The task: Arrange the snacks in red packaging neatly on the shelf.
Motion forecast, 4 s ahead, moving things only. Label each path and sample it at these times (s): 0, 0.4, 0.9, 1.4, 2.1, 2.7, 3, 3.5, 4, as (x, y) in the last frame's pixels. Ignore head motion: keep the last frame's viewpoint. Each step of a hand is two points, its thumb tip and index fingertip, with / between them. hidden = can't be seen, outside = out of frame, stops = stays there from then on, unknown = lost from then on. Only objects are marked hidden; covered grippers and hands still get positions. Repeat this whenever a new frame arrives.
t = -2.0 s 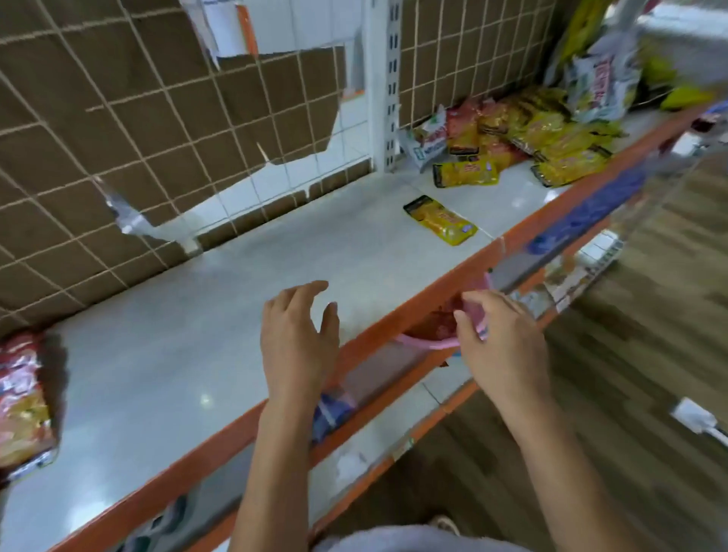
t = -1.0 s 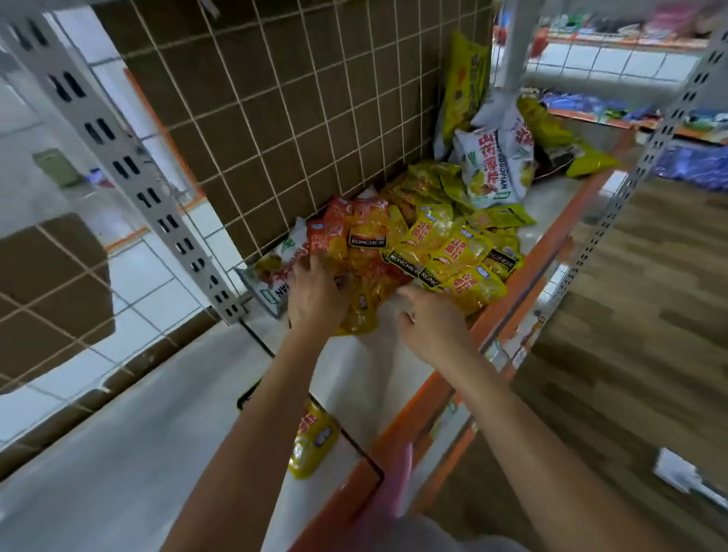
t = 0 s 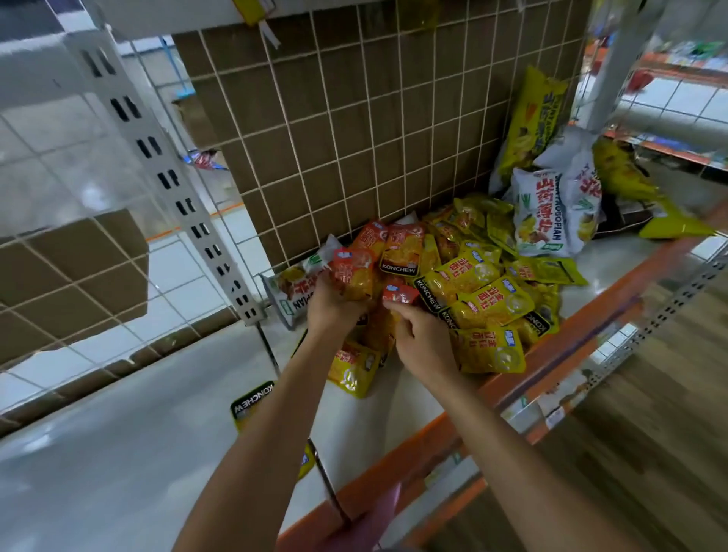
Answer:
red Konchew snack packet: (354, 277) (302, 305) (11, 505) outside outside outside outside outside outside
red Konchew snack packet: (396, 305) (360, 322) (119, 471) outside outside outside stops
left hand: (377, 298)/(339, 271) (313, 316)/(307, 309) (47, 521)/(37, 494) outside outside outside outside outside outside
right hand: (400, 319)/(384, 300) (361, 322)/(361, 282) (120, 474)/(103, 454) outside outside outside outside outside outside

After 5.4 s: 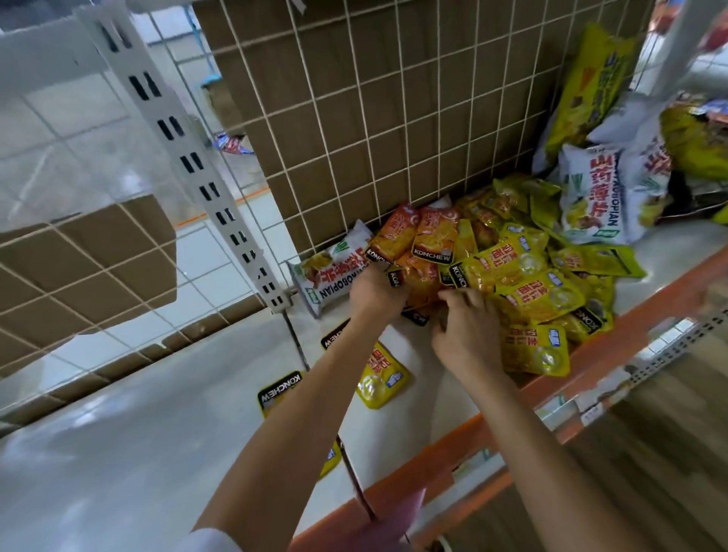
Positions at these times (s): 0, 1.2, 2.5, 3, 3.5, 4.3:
red Konchew snack packet: (409, 275) outside outside outside outside outside
red Konchew snack packet: (428, 298) outside outside outside outside outside
left hand: (408, 279)/(398, 272) outside outside outside outside outside
right hand: (436, 321)/(440, 293) outside outside outside outside outside

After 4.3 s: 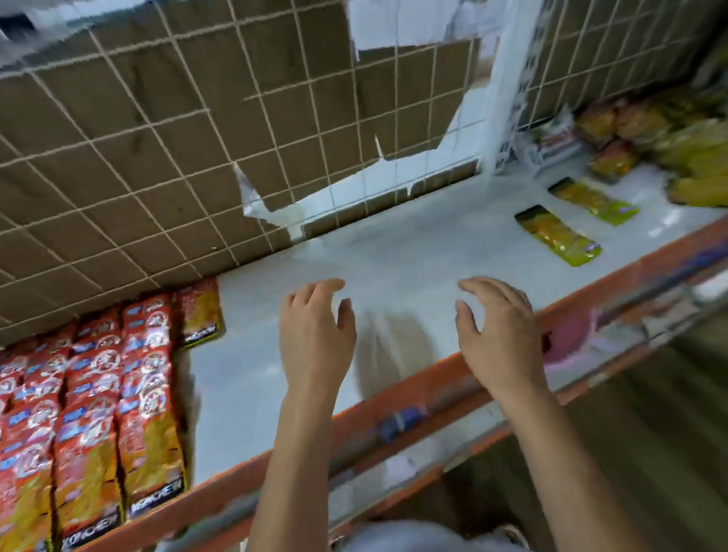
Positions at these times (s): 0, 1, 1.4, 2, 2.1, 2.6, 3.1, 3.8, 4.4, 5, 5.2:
red Konchew snack packet: (596, 123) (596, 123) (607, 112) (615, 102) (606, 100) (538, 156) (373, 294) (170, 370) (87, 349) (112, 346) (108, 346)
red Konchew snack packet: hidden (677, 103) (669, 98) (650, 91) (652, 88) (618, 144) (460, 271) (264, 328) (197, 322) (204, 315) (204, 315)
left hand: (341, 300)/(339, 281) (622, 166)/(605, 141) (614, 127)/(592, 106) (617, 119)/(598, 107) (613, 116)/(590, 106) (545, 150)/(531, 144) (378, 286)/(368, 286) (175, 359)/(149, 367) (88, 338)/(47, 330) (116, 333)/(80, 320) (113, 333)/(74, 321)
right hand: (461, 302)/(460, 286) (696, 186)/(690, 176) (663, 119)/(673, 109) (635, 121)/(642, 105) (636, 116)/(641, 106) (594, 155)/(598, 156) (445, 274)/(447, 266) (269, 321)/(265, 305) (196, 312)/(205, 295) (208, 301)/(205, 281) (208, 301)/(207, 280)

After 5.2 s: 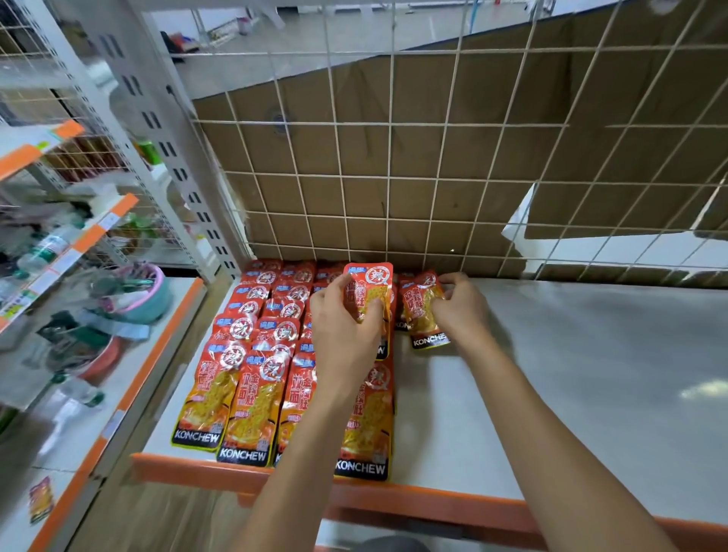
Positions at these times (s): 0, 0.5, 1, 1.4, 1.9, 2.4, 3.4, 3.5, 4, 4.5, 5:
red Konchew snack packet: (371, 307) (374, 310) (396, 312) (425, 323) stops
red Konchew snack packet: (424, 310) (418, 311) (430, 324) hidden hidden hidden hidden hidden hidden hidden hidden
left hand: (374, 297)/(346, 270) (379, 298)/(350, 270) (388, 309)/(379, 278) (393, 312)/(390, 288) (387, 317)/(385, 294) (401, 326)/(401, 304) outside outside outside outside outside
right hand: (435, 299)/(437, 278) (429, 299)/(432, 286) (419, 284)/(416, 283) (431, 304)/(443, 289) (421, 311)/(435, 290) (445, 314)/(461, 296) outside outside outside outside outside

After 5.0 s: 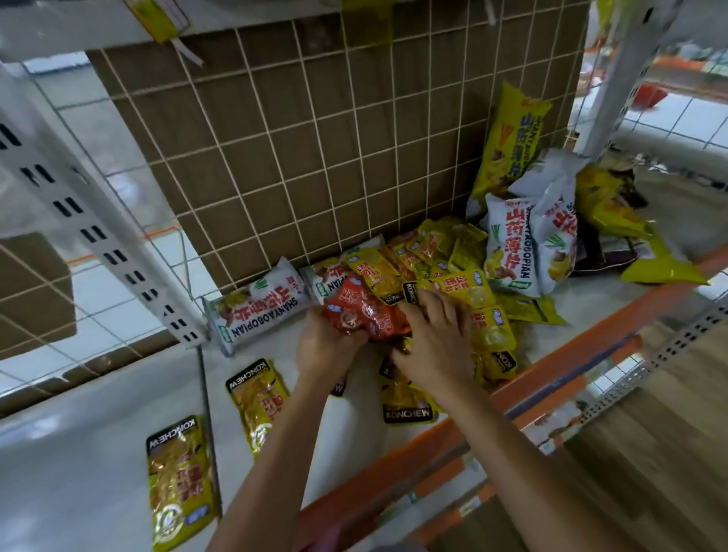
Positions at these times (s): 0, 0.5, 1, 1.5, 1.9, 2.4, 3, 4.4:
red Konchew snack packet: (345, 319) (293, 369) outside outside outside outside outside outside
red Konchew snack packet: (373, 307) (303, 318) outside outside outside outside outside outside
left hand: (364, 333)/(328, 310) (319, 365)/(280, 344) outside outside outside outside outside outside
right hand: (392, 352)/(403, 309) (314, 347)/(310, 353) outside outside outside outside outside outside

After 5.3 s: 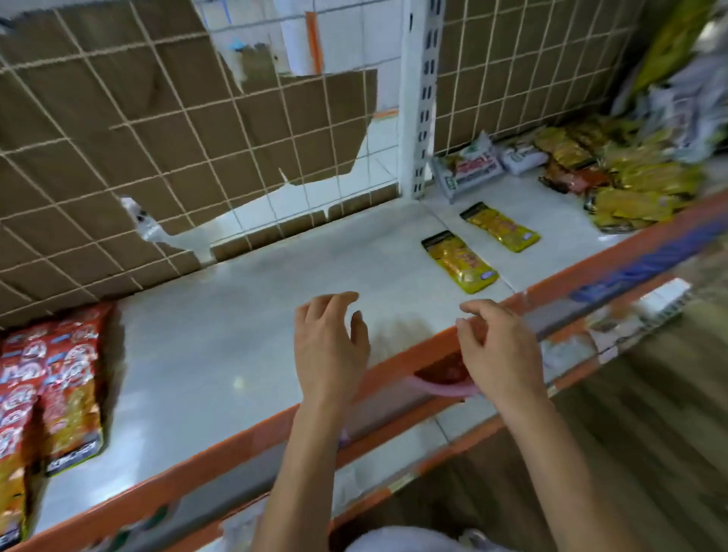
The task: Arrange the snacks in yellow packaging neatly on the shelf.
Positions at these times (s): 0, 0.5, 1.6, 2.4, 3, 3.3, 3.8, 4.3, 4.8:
yellow Konchew snack packet: (460, 261) (464, 251) (459, 219) (265, 294) (235, 272) (225, 274) (218, 259) (218, 260) hidden
yellow Konchew snack packet: (499, 226) (499, 226) (488, 203) (347, 284) (269, 284) (259, 287) (239, 292) (240, 290) (238, 277)
left hand: (354, 314)/(353, 294) (483, 262)/(448, 256) (459, 232)/(455, 220) (267, 284)/(218, 262) (239, 271)/(238, 266) (224, 274)/(227, 270) (206, 281)/(209, 267) (224, 285)/(220, 272) (239, 272)/(231, 257)
right hand: (460, 318)/(460, 304) (617, 287)/(613, 275) (498, 219)/(502, 211) (346, 253)/(353, 249) (272, 278)/(260, 247) (261, 283)/(249, 253) (237, 284)/(235, 254) (233, 279)/(237, 251) (302, 250)/(304, 235)

